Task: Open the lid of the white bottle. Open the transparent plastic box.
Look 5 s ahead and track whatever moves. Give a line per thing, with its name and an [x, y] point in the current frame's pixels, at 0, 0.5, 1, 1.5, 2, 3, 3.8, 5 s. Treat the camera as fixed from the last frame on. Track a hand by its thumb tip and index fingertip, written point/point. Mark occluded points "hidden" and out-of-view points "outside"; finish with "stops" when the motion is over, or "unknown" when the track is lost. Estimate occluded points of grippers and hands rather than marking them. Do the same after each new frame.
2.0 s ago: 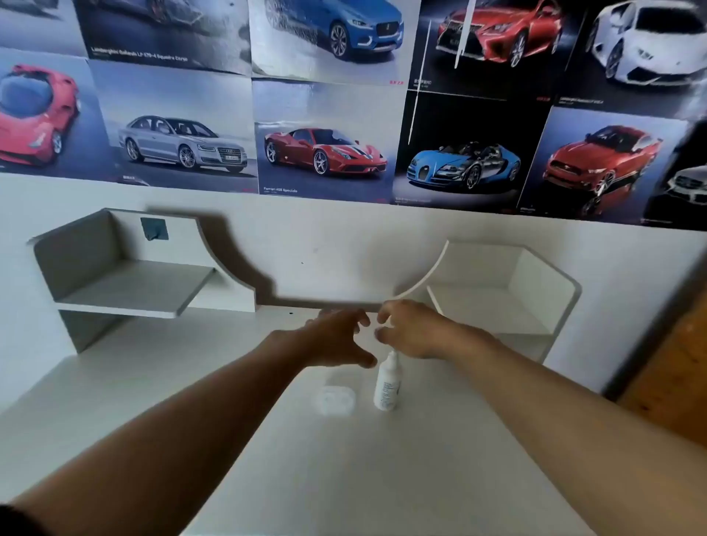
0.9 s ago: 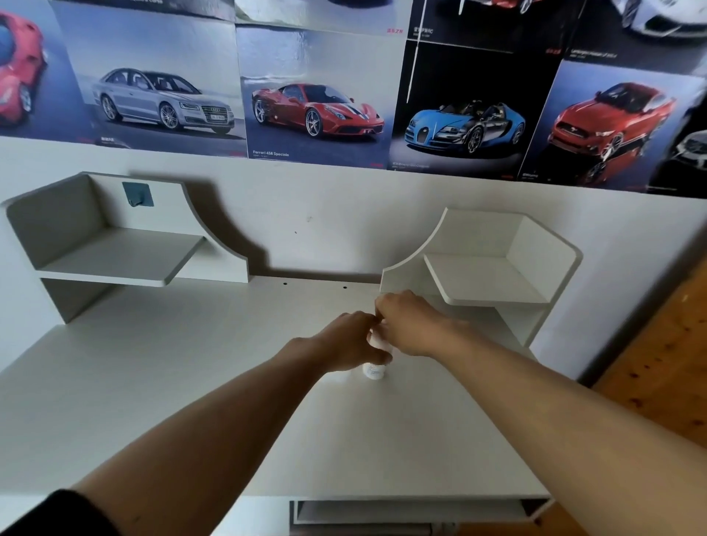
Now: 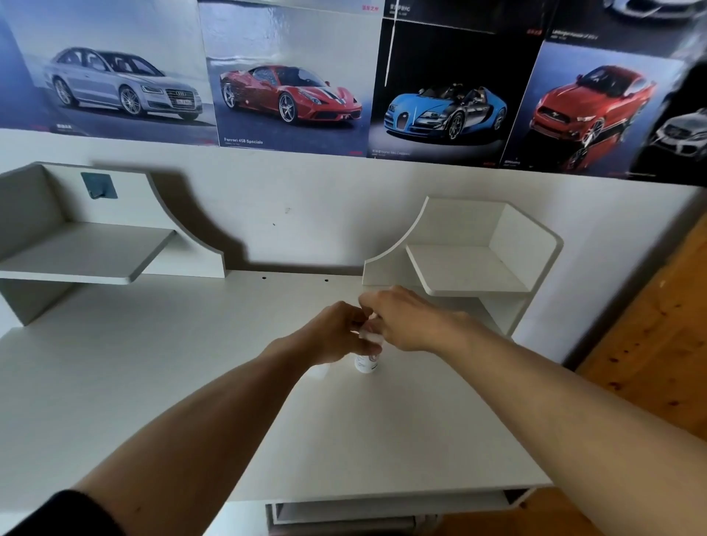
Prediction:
small white dropper bottle: [368, 348] [368, 345] [368, 345] [369, 346] [370, 344] [379, 339] stops
small white bottle cap: hidden hidden hidden hidden [378, 304] [404, 353] [401, 360] [399, 361]
left hand: [377, 352]/[374, 338] [380, 353]/[373, 339] [379, 353]/[372, 342] [379, 353]/[371, 342] [381, 353]/[372, 338] [359, 358]/[365, 338] [329, 338]/[343, 341] [314, 324]/[336, 320]
right hand: [366, 322]/[372, 320] [371, 324]/[371, 310] [368, 323]/[372, 297] [360, 320]/[377, 301] [380, 309]/[368, 301] [401, 354]/[402, 345] [401, 357]/[407, 347] [400, 278]/[388, 251]

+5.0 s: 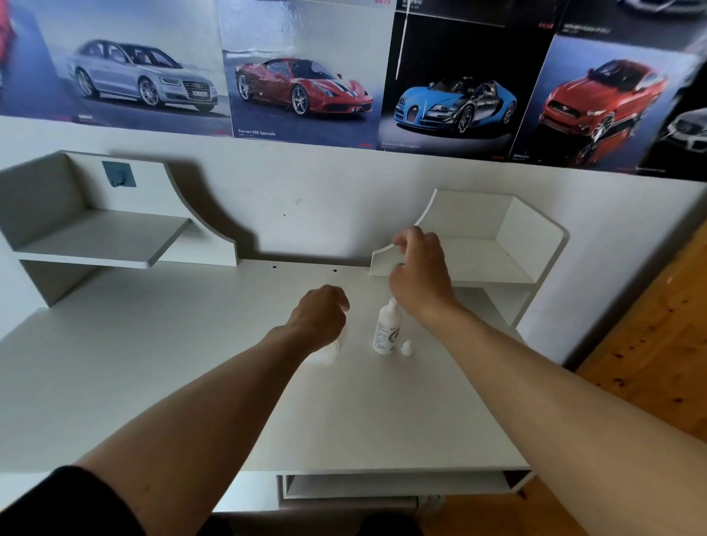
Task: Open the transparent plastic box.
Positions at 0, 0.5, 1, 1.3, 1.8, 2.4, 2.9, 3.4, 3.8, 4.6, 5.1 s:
transparent hinged plastic box: [326, 351] [326, 351] [326, 351] [315, 344] [306, 337] [321, 342] [317, 336] [319, 335] [320, 335] [329, 357] [331, 358]
left hand: [324, 310]/[345, 307] [315, 313]/[326, 307] [310, 357]/[316, 326] [309, 351]/[314, 339] [302, 341]/[316, 336] [324, 362]/[318, 323] [327, 357]/[306, 326] [326, 356]/[312, 336] [326, 355]/[312, 333] [328, 384]/[327, 356] [338, 375]/[339, 360]
right hand: [408, 266]/[397, 240] [338, 306]/[336, 284] [325, 358]/[321, 327] [323, 345]/[319, 325] [327, 339]/[316, 335] [336, 326]/[332, 306] [333, 341]/[335, 331] [336, 348]/[332, 328] [324, 347]/[333, 327] [343, 372]/[346, 358] [347, 366]/[344, 361]

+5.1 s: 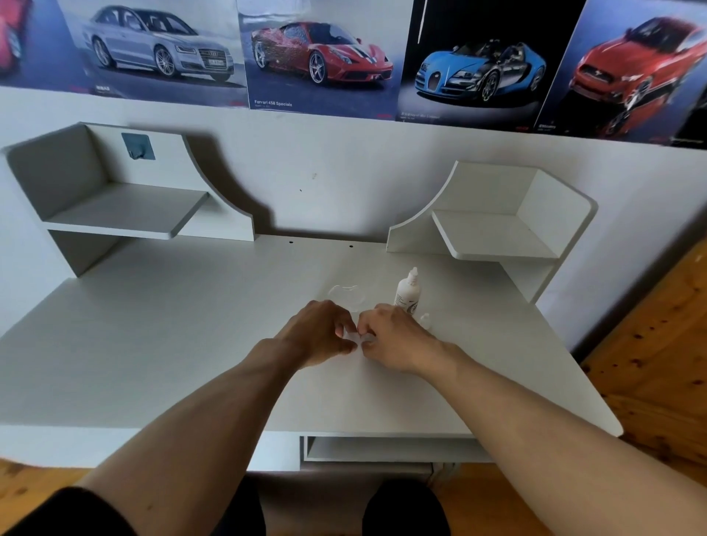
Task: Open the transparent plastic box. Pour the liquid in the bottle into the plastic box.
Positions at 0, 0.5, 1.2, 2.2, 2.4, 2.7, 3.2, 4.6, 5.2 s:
left hand: [357, 346]/[358, 332] [356, 344]/[356, 333] [355, 342]/[355, 332] [361, 344]/[361, 331] [361, 343]/[362, 332] [364, 346]/[361, 332] [359, 340]/[363, 333] [361, 290]/[357, 298] [354, 295]/[349, 309]
right hand: [366, 337]/[363, 332] [366, 338]/[367, 335] [364, 338]/[366, 333] [367, 340]/[365, 337] [367, 340]/[366, 338] [369, 342]/[365, 338] [366, 342]/[368, 339] [393, 272]/[401, 253] [406, 296]/[422, 287]

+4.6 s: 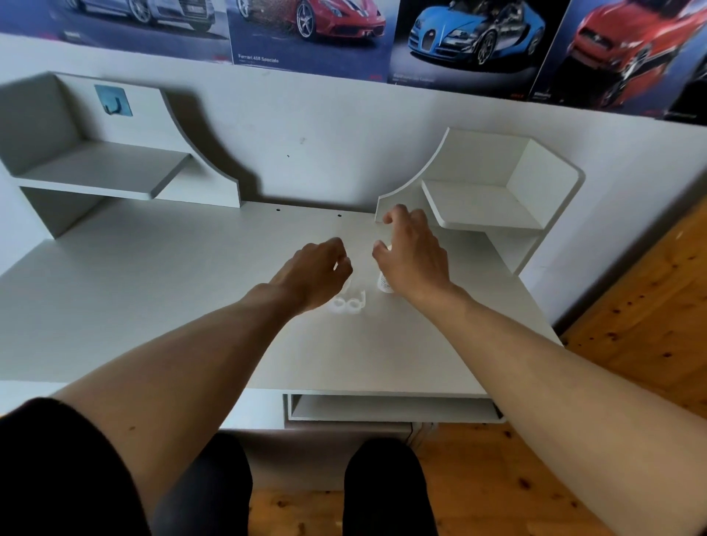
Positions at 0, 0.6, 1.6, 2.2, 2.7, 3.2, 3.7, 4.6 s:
small white dropper bottle: [386, 276] [392, 266] [379, 235] [375, 246] [365, 262] [361, 266] stops
left hand: [346, 255]/[342, 264] [339, 261]/[334, 275] [350, 287]/[331, 285] [340, 314]/[338, 301] stops
right hand: [379, 238]/[387, 219] [391, 264]/[408, 255] [380, 228]/[377, 233] [385, 234]/[381, 244] [371, 245]/[374, 258] [366, 249]/[369, 260] [362, 248]/[368, 258] [364, 247]/[370, 250]

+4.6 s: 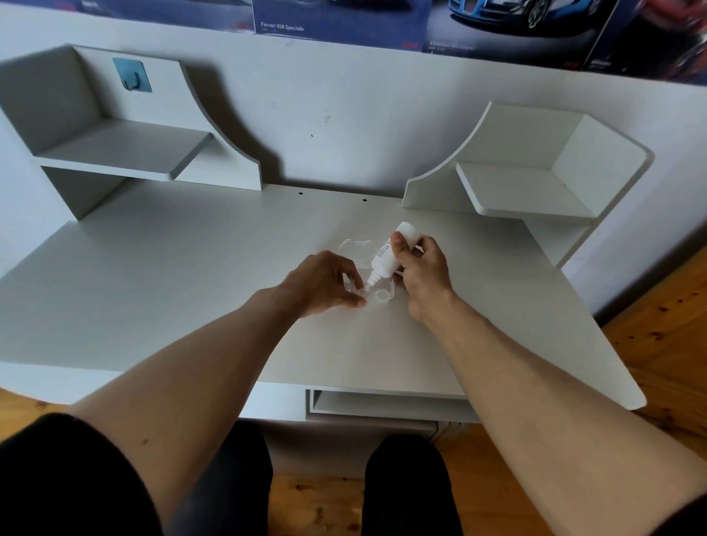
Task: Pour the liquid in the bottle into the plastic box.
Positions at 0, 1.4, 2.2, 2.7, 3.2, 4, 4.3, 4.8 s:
right hand: [393, 234]/[399, 238] [398, 230]/[404, 234] [399, 231]/[403, 236] [408, 228]/[410, 236] [407, 228]/[406, 236] [398, 228]/[397, 235] stops

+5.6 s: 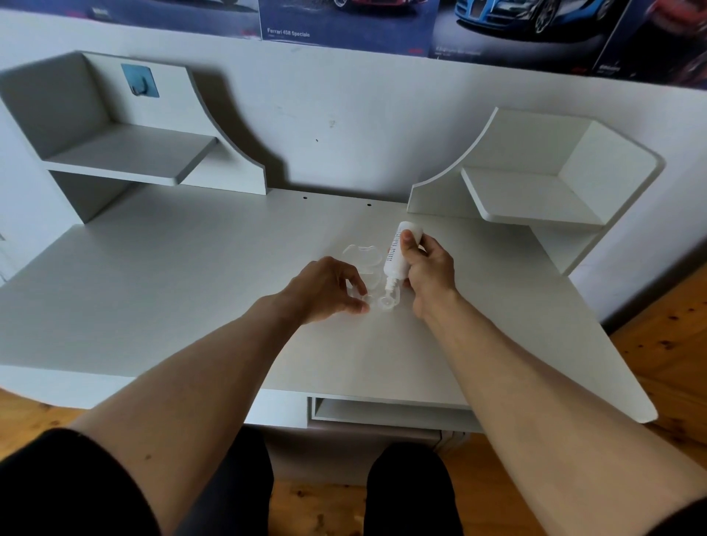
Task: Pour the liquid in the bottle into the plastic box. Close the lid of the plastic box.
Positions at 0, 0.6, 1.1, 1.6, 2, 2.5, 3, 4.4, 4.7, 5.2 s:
small white dropper bottle: [401, 254] [409, 255] [415, 256] [409, 246] [414, 242] [414, 239] [409, 254] stops
left hand: [372, 308]/[367, 298] [372, 308]/[366, 298] [372, 309]/[365, 298] [372, 309]/[368, 297] [370, 309]/[367, 297] [372, 298]/[367, 291] [371, 308]/[374, 289] [350, 276]/[366, 289] [365, 278]/[369, 294] [367, 291]/[372, 294]
right hand: [401, 231]/[402, 232] [414, 233]/[411, 243] [429, 235]/[435, 228] [415, 264]/[410, 237] [395, 246]/[410, 240] [399, 238]/[408, 239] [393, 256]/[408, 258] [403, 281]/[399, 290] [392, 286]/[390, 291] [386, 291]/[384, 299]

